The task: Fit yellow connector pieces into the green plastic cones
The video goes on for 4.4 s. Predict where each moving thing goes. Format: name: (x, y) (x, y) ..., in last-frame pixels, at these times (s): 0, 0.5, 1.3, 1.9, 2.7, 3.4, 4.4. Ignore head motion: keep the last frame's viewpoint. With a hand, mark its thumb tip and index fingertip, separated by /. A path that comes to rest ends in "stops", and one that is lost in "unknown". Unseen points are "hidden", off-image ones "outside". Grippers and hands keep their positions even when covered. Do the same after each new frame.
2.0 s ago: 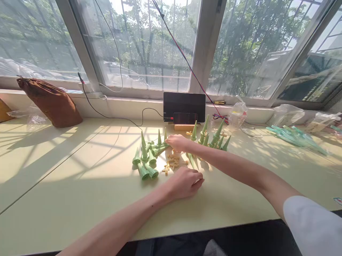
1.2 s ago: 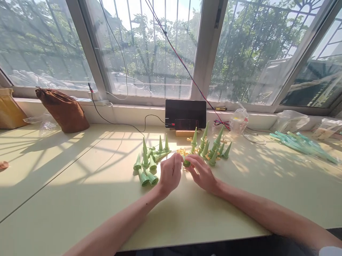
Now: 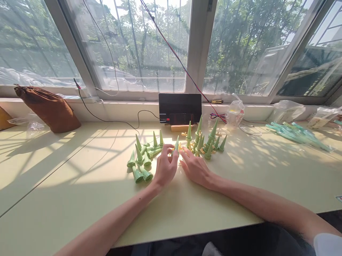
green plastic cone: (176, 146) (178, 146) (176, 145) (176, 145) (167, 139) (169, 140) (175, 143)
left hand: (178, 151)/(176, 150) (180, 152)/(178, 151) (178, 151)/(175, 149) (178, 151)/(175, 149) (168, 143)/(166, 144) (170, 144)/(167, 145) (180, 152)/(177, 147)
right hand: (183, 161)/(179, 152) (189, 165)/(183, 160) (183, 170)/(178, 166) (183, 167)/(179, 157) (180, 166)/(177, 155) (182, 166)/(180, 168) (185, 168)/(180, 167)

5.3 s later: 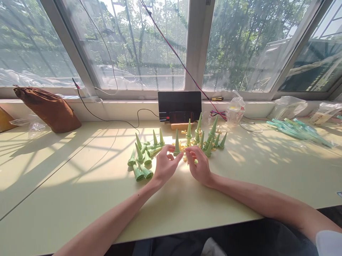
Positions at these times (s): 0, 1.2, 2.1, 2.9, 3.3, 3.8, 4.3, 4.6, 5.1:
green plastic cone: (177, 145) (176, 149) (177, 150) (182, 153) (182, 150) (181, 149) (181, 150) (181, 149) (179, 151)
small yellow connector piece: (185, 150) (183, 154) (181, 156) (182, 156) stops
left hand: (183, 154)/(178, 151) (182, 155)/(174, 157) (178, 157)/(174, 158) (177, 161)/(181, 160) (182, 158)/(187, 152) (181, 157)/(182, 153) (179, 157)/(181, 154) (181, 157)/(183, 152) (182, 157)/(179, 156)
right hand: (188, 153)/(185, 152) (186, 155)/(184, 156) (183, 158)/(186, 162) (182, 161)/(183, 165) (184, 156)/(184, 160) stops

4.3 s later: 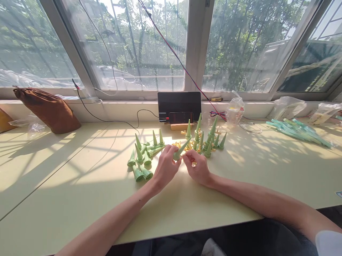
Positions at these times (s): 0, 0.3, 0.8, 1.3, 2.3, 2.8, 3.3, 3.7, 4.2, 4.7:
left hand: (179, 157)/(180, 155) (181, 157)/(182, 152) (182, 158)/(179, 156) (182, 158)/(182, 155) (184, 161)/(186, 149) stops

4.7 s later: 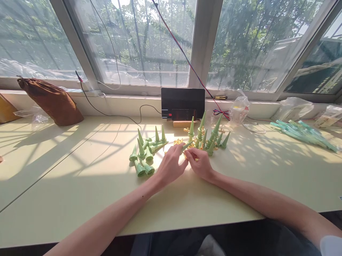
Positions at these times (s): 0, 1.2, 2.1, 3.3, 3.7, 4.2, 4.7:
left hand: (186, 158)/(187, 144) (183, 149)/(186, 155) (187, 153)/(191, 150) (185, 154)/(191, 150) (183, 151)/(187, 150) (182, 150)/(184, 152) (182, 149)/(176, 158)
right hand: (187, 153)/(186, 158) (190, 148)/(190, 156) (190, 149)/(191, 157) (190, 150)/(193, 159) (189, 150)/(191, 158) (186, 152)/(193, 160) (185, 155)/(192, 162)

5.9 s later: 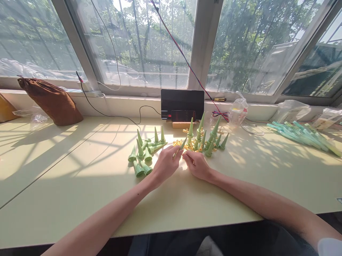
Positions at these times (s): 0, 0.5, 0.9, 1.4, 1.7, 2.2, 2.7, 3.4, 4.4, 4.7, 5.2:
left hand: (182, 150)/(179, 158) (182, 152)/(187, 151) (180, 150)/(184, 148) (180, 150)/(177, 158) (180, 150)/(177, 159) (183, 150)/(187, 147) (183, 150)/(182, 155) (185, 151)/(186, 148) stops

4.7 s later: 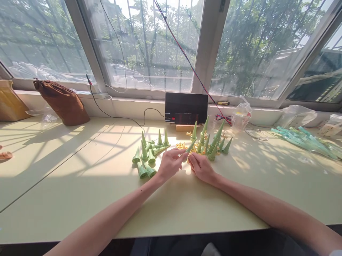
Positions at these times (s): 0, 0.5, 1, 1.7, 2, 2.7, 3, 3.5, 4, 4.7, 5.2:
green plastic cone: (189, 149) (189, 148) (188, 150) (188, 150) (188, 151) (188, 153) (187, 150) (189, 151) (188, 151) (191, 155) (189, 161)
left hand: (188, 154)/(190, 153) (188, 153)/(191, 153) (188, 154)/(191, 155) (188, 154)/(190, 155) (189, 153)/(192, 158) (190, 154)/(193, 161) (191, 154)/(191, 161) (190, 157)/(193, 160) (189, 159)/(191, 160) (189, 160)/(192, 159) (185, 152)/(187, 159)
right hand: (190, 156)/(193, 166) (190, 155)/(192, 165) (189, 157)/(192, 165) (189, 156)/(192, 166) (188, 158)/(194, 167) (186, 161)/(193, 169) (186, 162)/(192, 169) (186, 162)/(192, 167) (187, 162)/(193, 167) (190, 155)/(191, 157) (193, 152)/(199, 160)

